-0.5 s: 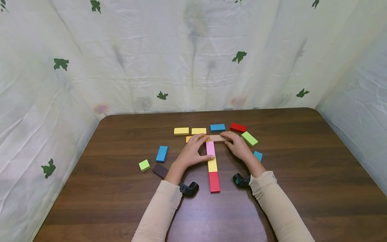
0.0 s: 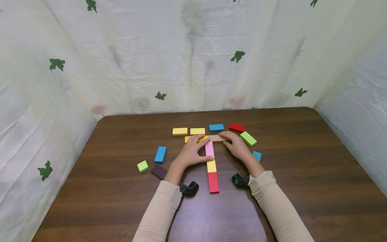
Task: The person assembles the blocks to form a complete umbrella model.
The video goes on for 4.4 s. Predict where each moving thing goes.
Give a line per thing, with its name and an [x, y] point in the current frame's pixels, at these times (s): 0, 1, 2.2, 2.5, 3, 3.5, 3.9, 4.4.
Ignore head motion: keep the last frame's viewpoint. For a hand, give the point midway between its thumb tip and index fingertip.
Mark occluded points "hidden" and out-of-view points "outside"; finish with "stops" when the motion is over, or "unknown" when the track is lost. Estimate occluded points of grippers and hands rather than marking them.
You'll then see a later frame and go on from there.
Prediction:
long lime green block: [249, 138] [249, 138] [246, 139] [246, 140] [244, 140] [238, 139] [236, 138] [235, 135]
right hand: [216, 138] [228, 128] [239, 136] [240, 139] [238, 139] [232, 138] [230, 137] [229, 135]

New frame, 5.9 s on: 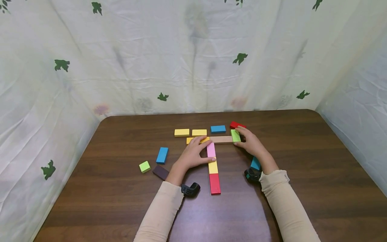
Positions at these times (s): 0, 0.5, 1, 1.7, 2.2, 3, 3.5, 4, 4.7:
dark red block: [238, 125] [238, 125] [238, 125] [237, 126] [238, 125] [232, 122] [229, 122] stops
right hand: [229, 135] [226, 126] [227, 120] [235, 126] [236, 126] [230, 123] stops

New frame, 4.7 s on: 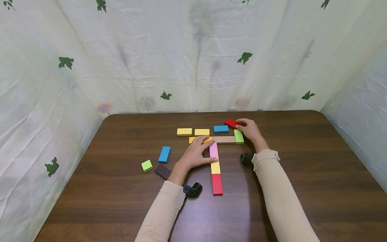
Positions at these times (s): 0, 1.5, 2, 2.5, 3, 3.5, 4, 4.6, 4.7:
blue block: [221, 128] [221, 128] [221, 129] [219, 130] [218, 127] [221, 115] stops
right hand: [230, 124] [218, 123] [216, 127] [213, 128] [213, 126] [216, 116] stops

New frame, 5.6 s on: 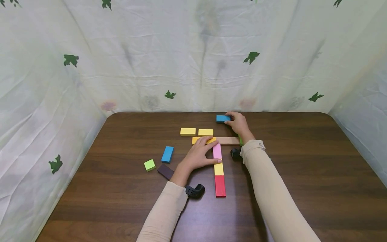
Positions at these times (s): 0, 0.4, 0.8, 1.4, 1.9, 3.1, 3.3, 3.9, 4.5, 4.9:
right hand: [219, 118] [219, 119] [219, 119] [219, 119] [220, 116] [229, 111] [231, 115] [232, 129] [231, 133] [232, 133]

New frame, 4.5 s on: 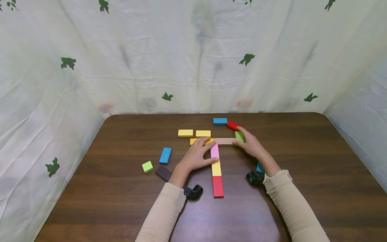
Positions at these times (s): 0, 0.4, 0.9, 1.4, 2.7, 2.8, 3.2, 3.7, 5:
blue block: [165, 156] [165, 156] [165, 156] hidden [165, 155] [165, 155] [166, 154] [168, 154] [181, 144]
left hand: [211, 150] [211, 148] [206, 146] [188, 146] [164, 154] [163, 154] [165, 153] [166, 152] [178, 143]

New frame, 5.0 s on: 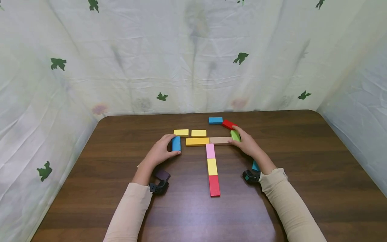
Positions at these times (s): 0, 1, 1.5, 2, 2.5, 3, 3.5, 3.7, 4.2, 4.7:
blue block: [177, 144] [180, 141] stops
yellow block: [181, 133] [181, 133] [181, 133] [181, 133] [181, 133] [181, 133] [181, 133] [181, 133] [183, 128] [184, 126]
left hand: [173, 143] [177, 141] [178, 140] [179, 139] [180, 138] [185, 132] [182, 127] [176, 126] [172, 129] [173, 128]

